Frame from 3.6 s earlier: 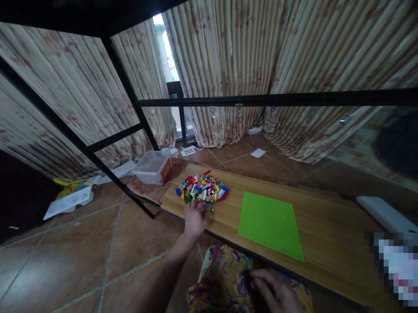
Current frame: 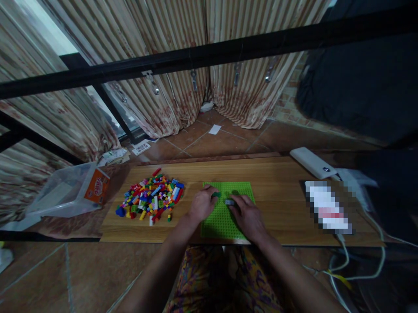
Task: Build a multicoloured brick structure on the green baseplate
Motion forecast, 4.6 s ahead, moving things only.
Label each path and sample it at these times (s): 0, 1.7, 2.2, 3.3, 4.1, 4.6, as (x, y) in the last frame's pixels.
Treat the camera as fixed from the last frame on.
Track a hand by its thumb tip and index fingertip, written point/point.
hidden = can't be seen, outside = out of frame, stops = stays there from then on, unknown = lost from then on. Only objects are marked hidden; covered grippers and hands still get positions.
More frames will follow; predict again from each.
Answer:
light grey brick: (229, 202) (232, 200) (232, 200) hidden hidden (238, 202)
left hand: (215, 198)/(220, 195) (215, 197)/(220, 197) (215, 195)/(218, 194) (217, 208)/(218, 194) stops
right hand: (232, 207)/(228, 196) (235, 204)/(232, 199) (235, 205)/(232, 199) (224, 204)/(221, 195) (227, 205)/(220, 196) (239, 204)/(237, 196)

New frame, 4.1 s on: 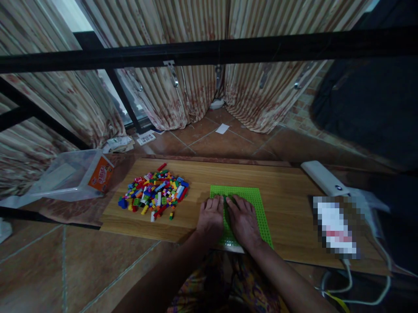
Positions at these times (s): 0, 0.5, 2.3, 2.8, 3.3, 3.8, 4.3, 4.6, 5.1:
blue brick: hidden (122, 207) (122, 207) (120, 208) (116, 209) (175, 220) (180, 222) (179, 216) (178, 207)
blue brick: hidden (122, 203) (122, 203) (121, 205) (117, 206) (176, 217) (191, 212) (188, 208) (188, 199)
left hand: (221, 213)/(223, 199) (220, 211)/(221, 195) (122, 221)/(119, 210) (125, 209)/(121, 202) (110, 213)/(115, 206) (168, 221)/(174, 217) (174, 220)/(177, 224) (180, 210)/(184, 209) (124, 196)/(126, 190)
right hand: (231, 210)/(225, 200) (244, 212)/(242, 202) (245, 212)/(245, 204) (244, 212)/(245, 204) (244, 212)/(244, 204) (200, 224)/(201, 206) (191, 214)/(189, 208) (190, 202)/(189, 204) (194, 200)/(197, 196)

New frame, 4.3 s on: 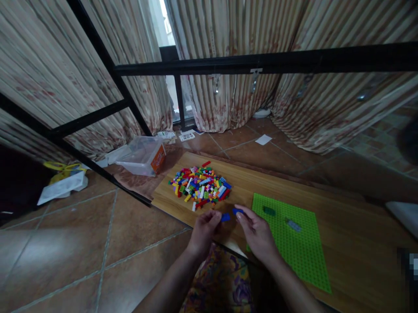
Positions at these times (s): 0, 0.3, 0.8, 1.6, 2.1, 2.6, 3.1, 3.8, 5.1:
blue brick: (225, 217) (223, 211) (220, 202) stops
blue brick: (237, 211) (229, 207) (229, 198) stops
small red brick: hidden hidden hidden hidden (287, 225) (271, 225) (233, 209) hidden hidden
small pale blue brick: hidden hidden hidden hidden (281, 224) (268, 226) (225, 216) (219, 219) (279, 211)
left hand: (223, 212)/(222, 218) (223, 206)/(226, 206) (176, 179)/(177, 174) (211, 190)/(213, 185) (278, 226)/(283, 223) (272, 230)/(272, 231) (227, 218)/(228, 216) (221, 221)/(220, 214) (264, 220)/(270, 208)
right hand: (239, 213)/(233, 207) (233, 202)/(229, 203) (238, 201)/(239, 198) (248, 220)/(243, 217) (287, 231)/(282, 224) (275, 227)/(268, 225) (235, 209)/(230, 209) (227, 216)/(223, 215) (279, 213)/(276, 210)

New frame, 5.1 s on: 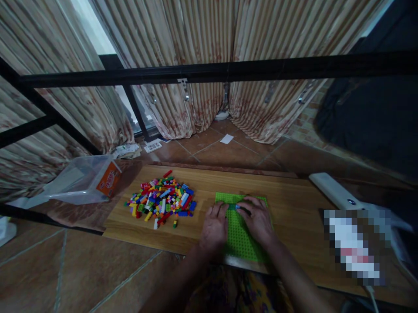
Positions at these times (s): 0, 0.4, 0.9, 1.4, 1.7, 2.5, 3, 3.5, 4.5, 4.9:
light grey brick: hidden hidden hidden hidden (251, 214) (242, 208) stops
left hand: (225, 220)/(229, 206) (228, 223)/(233, 207) (230, 222)/(234, 208) (228, 223)/(234, 207) (225, 223)/(236, 205) (228, 225)/(237, 208) (233, 222)/(241, 208) (232, 221)/(241, 207) (241, 226)/(243, 212) (242, 227)/(241, 211)
right hand: (238, 209)/(236, 207) (238, 209)/(235, 207) (238, 209)/(234, 207) (238, 211)/(235, 203) (254, 219)/(254, 207) (247, 210)/(243, 208) (246, 211)/(242, 209) (246, 210)/(242, 210) (258, 210)/(247, 207) (253, 216)/(245, 210)

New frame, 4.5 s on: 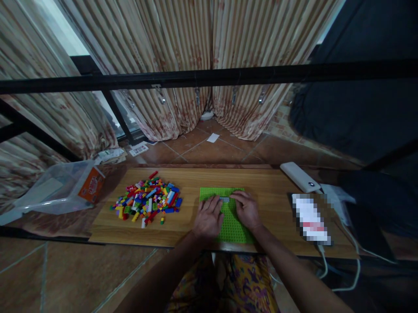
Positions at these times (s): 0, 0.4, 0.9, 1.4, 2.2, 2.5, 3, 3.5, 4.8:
small dark blue brick: hidden hidden hidden hidden hidden hidden (202, 202) (211, 203) (213, 205)
left hand: (223, 215)/(224, 203) (224, 216)/(223, 203) (223, 218)/(223, 202) (212, 213)/(207, 193) (179, 194)/(182, 185) (174, 195)/(178, 194) (202, 204)/(204, 199) (211, 206)/(213, 202) (211, 204)/(212, 204)
right hand: (237, 200)/(228, 198) (233, 206)/(227, 201) (236, 206)/(228, 204) (218, 182)/(216, 180) (208, 183)/(208, 180) (207, 183)/(207, 180) (231, 188)/(227, 187) (218, 212)/(215, 209) (215, 211)/(214, 207)

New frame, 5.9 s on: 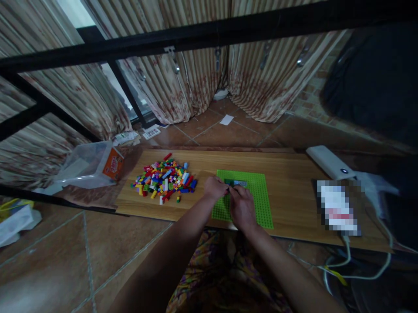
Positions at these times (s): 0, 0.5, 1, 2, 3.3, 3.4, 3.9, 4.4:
left hand: (227, 186)/(227, 187) (222, 199)/(225, 188) (227, 204)/(230, 189) (225, 206)/(228, 191) (229, 204)/(229, 190) (229, 204)/(228, 189) (240, 203)/(231, 184) (239, 203)/(231, 184)
right hand: (233, 195)/(228, 188) (235, 196)/(230, 186) (232, 196)/(227, 185) (235, 178)/(233, 179) (228, 182)/(228, 184) (229, 180)/(229, 182) (268, 201)/(267, 198) (256, 203)/(255, 193)

